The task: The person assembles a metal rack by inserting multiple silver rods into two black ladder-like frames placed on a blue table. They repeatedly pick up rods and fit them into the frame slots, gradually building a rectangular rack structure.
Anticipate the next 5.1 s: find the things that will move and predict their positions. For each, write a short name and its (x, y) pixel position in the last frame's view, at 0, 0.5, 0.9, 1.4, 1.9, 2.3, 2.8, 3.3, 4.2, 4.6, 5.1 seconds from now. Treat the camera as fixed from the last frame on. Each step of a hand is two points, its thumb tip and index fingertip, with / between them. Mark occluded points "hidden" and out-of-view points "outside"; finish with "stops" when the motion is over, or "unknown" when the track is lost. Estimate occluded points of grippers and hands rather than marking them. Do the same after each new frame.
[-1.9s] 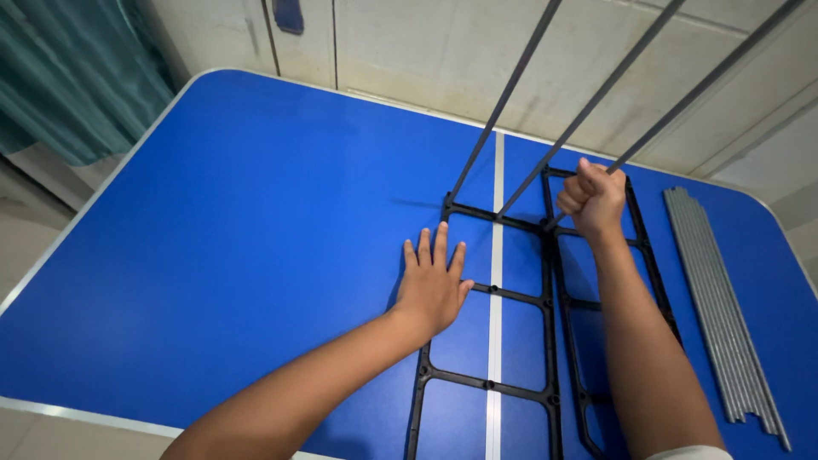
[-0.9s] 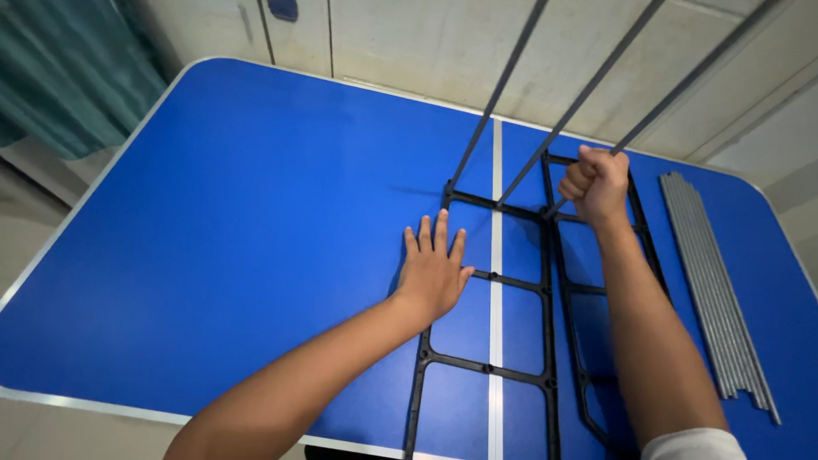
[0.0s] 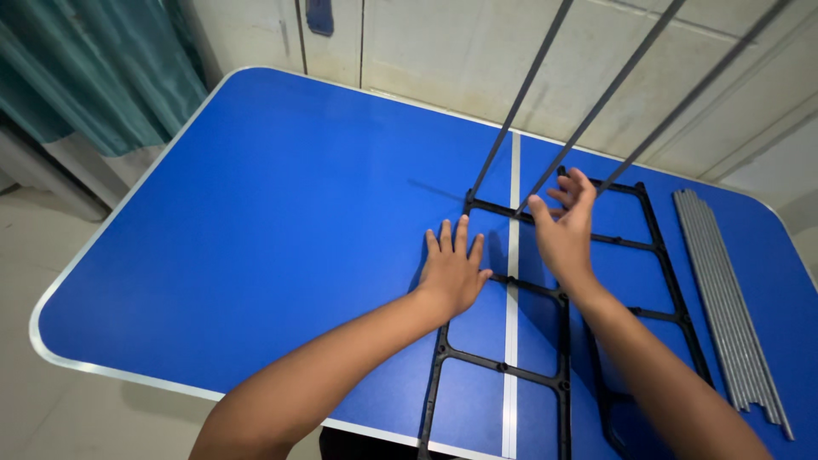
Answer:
black ladder-like frame: (506, 326) (507, 326) (506, 326) (508, 325) (526, 333) (513, 336) (478, 340) (545, 349) (531, 314) stops
black ladder-like frame: (635, 312) (635, 312) (635, 312) (635, 312) (635, 312) (635, 312) (637, 323) (636, 324) (669, 327) (704, 358) (686, 358)
silver metal rod: (523, 92) (523, 92) (523, 92) (523, 92) (523, 92) (523, 92) (584, 47) (765, 169) (719, 203) stops
silver metal rod: (601, 102) (598, 117) (616, 100) (613, 106) (613, 106) (613, 106) (635, 82) (695, 184) (590, 224) stops
silver metal rod: (677, 112) (677, 112) (677, 112) (677, 112) (677, 112) (677, 112) (680, 113) (636, 212) (529, 214) stops
left hand: (488, 271)/(478, 234) (487, 273)/(480, 236) (490, 272)/(480, 234) (490, 273)/(480, 236) (471, 255)/(459, 210) (421, 220)/(412, 208) (376, 148)/(368, 137) (415, 133)/(419, 118) (545, 267)/(541, 255) (576, 269)/(579, 244) (605, 263)/(611, 244)
right hand: (533, 198)/(573, 169) (530, 192)/(529, 184) (527, 200)/(539, 211) (478, 194)/(483, 191) (638, 282)/(647, 283) (704, 349)/(717, 332) (695, 350)/(710, 332) (693, 352)/(709, 337) (752, 343)/(755, 324) (816, 379)/(810, 357) (800, 382)/(785, 368)

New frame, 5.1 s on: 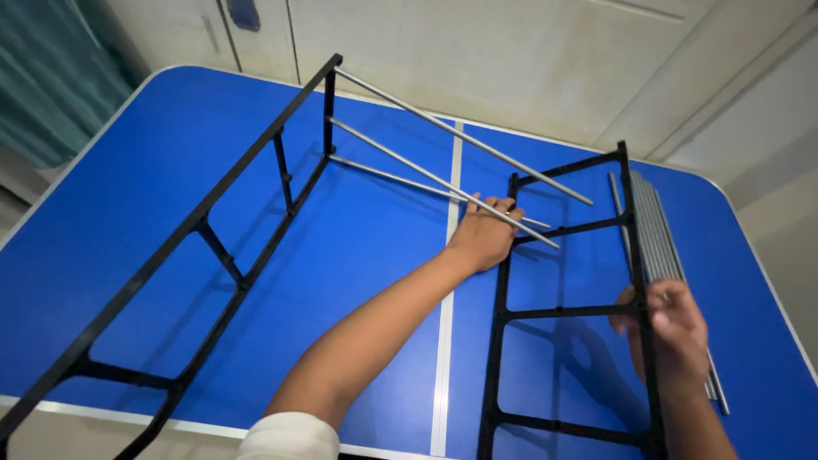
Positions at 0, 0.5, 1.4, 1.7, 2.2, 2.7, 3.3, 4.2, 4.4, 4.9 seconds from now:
black ladder-like frame: (571, 310) (595, 311) (577, 312) (579, 322) (584, 320) (596, 322) (591, 317) (594, 325) (594, 323) (600, 328)
silver metal rod: (440, 192) (442, 198) (434, 200) (433, 203) (435, 204) (441, 208) (415, 178) (416, 182) (416, 182) (409, 185)
left hand: (512, 231)/(518, 213) (518, 237)/(522, 219) (527, 233)/(527, 227) (540, 250)/(547, 234) (539, 260)/(546, 244) (546, 276)/(545, 261) (498, 215)/(511, 210) (498, 210)/(504, 212) stops
right hand: (660, 318)/(651, 307) (592, 205)/(619, 180) (564, 221)/(562, 160) (567, 226)/(570, 159) (640, 206)/(613, 159) (554, 194)/(556, 180) (537, 208)/(551, 182) (540, 212)/(550, 194) stops

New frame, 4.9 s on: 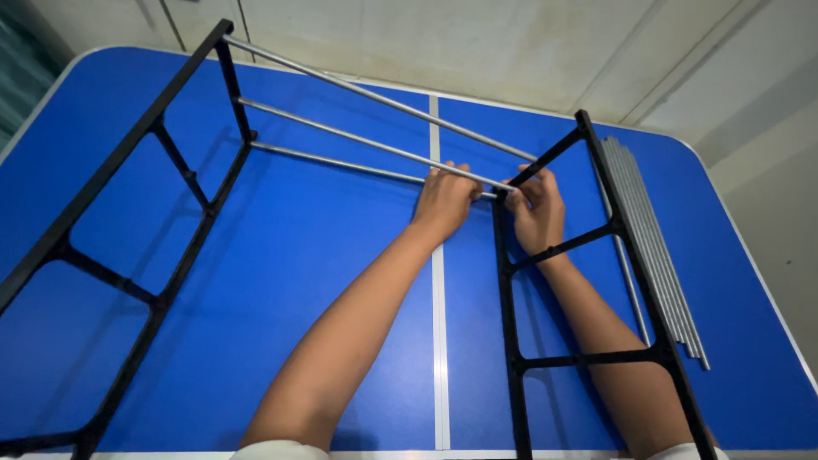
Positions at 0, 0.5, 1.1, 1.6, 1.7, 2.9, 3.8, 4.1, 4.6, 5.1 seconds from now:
silver metal rod: (381, 100) (381, 100) (381, 100) (381, 100) (381, 100) (387, 85) (379, 72) (378, 78) (359, 74) (359, 74)
left hand: (471, 191)/(478, 193) (473, 194)/(481, 197) (500, 166)/(500, 164) (496, 163)/(498, 161) (495, 161)/(497, 161) (478, 103)/(496, 104) (475, 94)/(493, 96) (476, 100)/(495, 102) (585, 14)/(564, 34) (260, 40)/(224, 5)
right hand: (512, 188)/(524, 167) (512, 187)/(519, 169) (522, 174)/(521, 166) (521, 175)/(525, 158) (522, 175)/(525, 158) (536, 161)/(560, 131) (530, 160)/(546, 128) (530, 157)/(550, 126) (544, 154)/(565, 129) (555, 155)/(576, 131)

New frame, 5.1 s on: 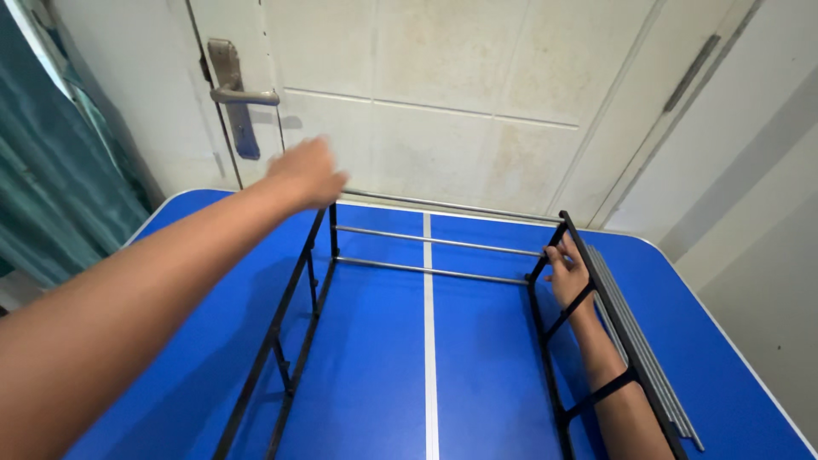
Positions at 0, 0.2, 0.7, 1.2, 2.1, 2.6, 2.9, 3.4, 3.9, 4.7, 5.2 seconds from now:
black ladder-like frame: (294, 332) (294, 332) (299, 318) (309, 316) (309, 323) (307, 336) (305, 335) (302, 307) (302, 307) (302, 307) (314, 310)
black ladder-like frame: (585, 351) (586, 350) (580, 354) (582, 351) (591, 346) (593, 351) (589, 351) (566, 309) stops
silver metal rod: (601, 300) (601, 300) (601, 300) (601, 300) (601, 300) (601, 300) (601, 300) (601, 300) (601, 300) (641, 219) (499, 175)
left hand: (344, 178)/(322, 159) (316, 209)/(297, 194) (323, 199)/(337, 190) (330, 191)/(342, 187) (335, 231)/(349, 245) (330, 223)/(351, 229) (315, 193)/(337, 190) (308, 225)/(309, 214) (305, 213)/(319, 207) (296, 226)/(310, 226) (339, 289)/(330, 265)
right hand: (549, 251)/(562, 233) (551, 248)/(563, 232) (589, 234)/(576, 220) (578, 235)/(567, 218) (558, 255)/(542, 257) (580, 248)/(554, 241) (606, 234)/(572, 217) (609, 279)/(606, 285) (582, 238)/(569, 259) (656, 214)/(653, 211) (458, 216)/(459, 209)

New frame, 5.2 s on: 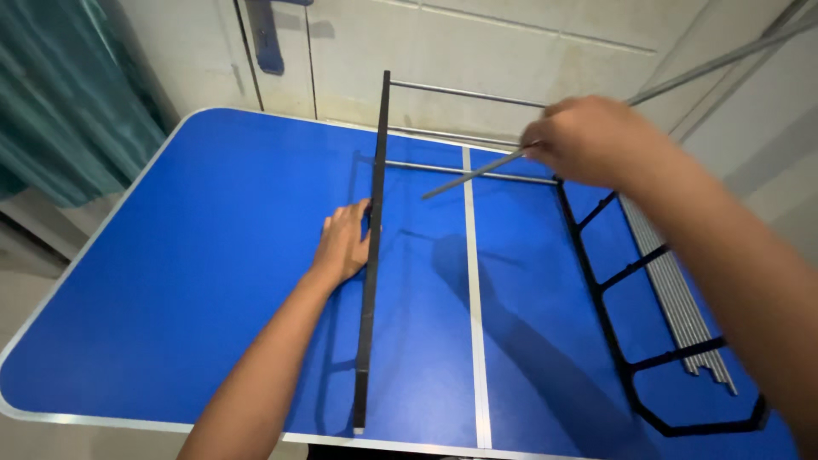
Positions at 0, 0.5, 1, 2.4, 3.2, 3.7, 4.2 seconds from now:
black ladder-like frame: (373, 256) (372, 252) (367, 250) (366, 253) (355, 249) (365, 251) (367, 246)
black ladder-like frame: (635, 271) (635, 271) (635, 271) (635, 271) (635, 271) (650, 280) (652, 289)
silver metal rod: (613, 109) (508, 196) (488, 217) (480, 224) (466, 231) (479, 232) (476, 232)
left hand: (378, 228)/(367, 201) (376, 231)/(369, 203) (372, 229)/(366, 207) (366, 225)/(367, 201) (368, 226)/(364, 207) (380, 227)/(376, 220) (376, 220)/(369, 209)
right hand: (532, 156)/(532, 147) (469, 202)/(468, 198) (465, 216)/(471, 217) (438, 220)/(435, 216) (711, 153)/(705, 147) (591, 241)/(590, 229) (592, 239)/(588, 234)

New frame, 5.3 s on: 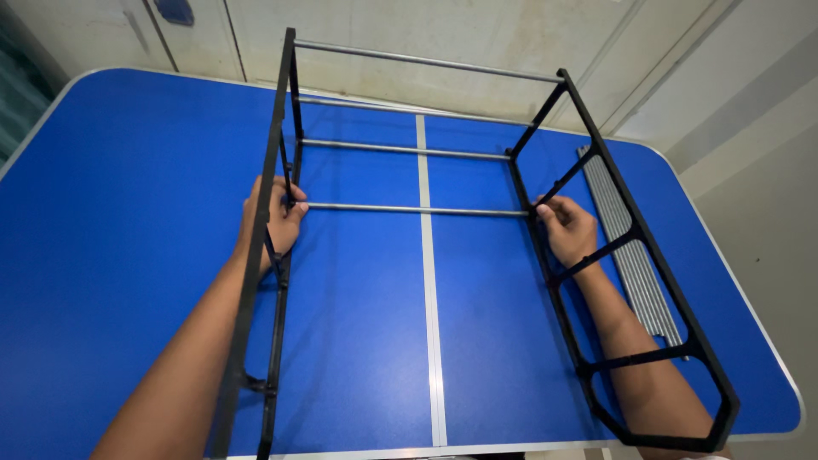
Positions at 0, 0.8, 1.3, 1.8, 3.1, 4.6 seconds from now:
black ladder-like frame: (270, 243) (280, 226) (273, 212) (276, 214) (296, 224) (319, 231)
black ladder-like frame: (597, 258) (596, 252) (584, 234) stops
silver metal rod: (417, 210) (415, 191) stops
silver metal rod: hidden hidden (604, 240) (604, 240) (602, 234) (470, 80)
left hand: (305, 205)/(299, 199) (300, 201)/(295, 190) (282, 189)/(284, 179) (282, 184)/(284, 175) (295, 179)/(296, 172) (308, 161)/(302, 147)
right hand: (541, 207)/(540, 199) (542, 208)/(547, 198) (586, 215)/(589, 207) (579, 216)/(595, 211) (585, 220)/(604, 223) (423, 96)/(430, 95)

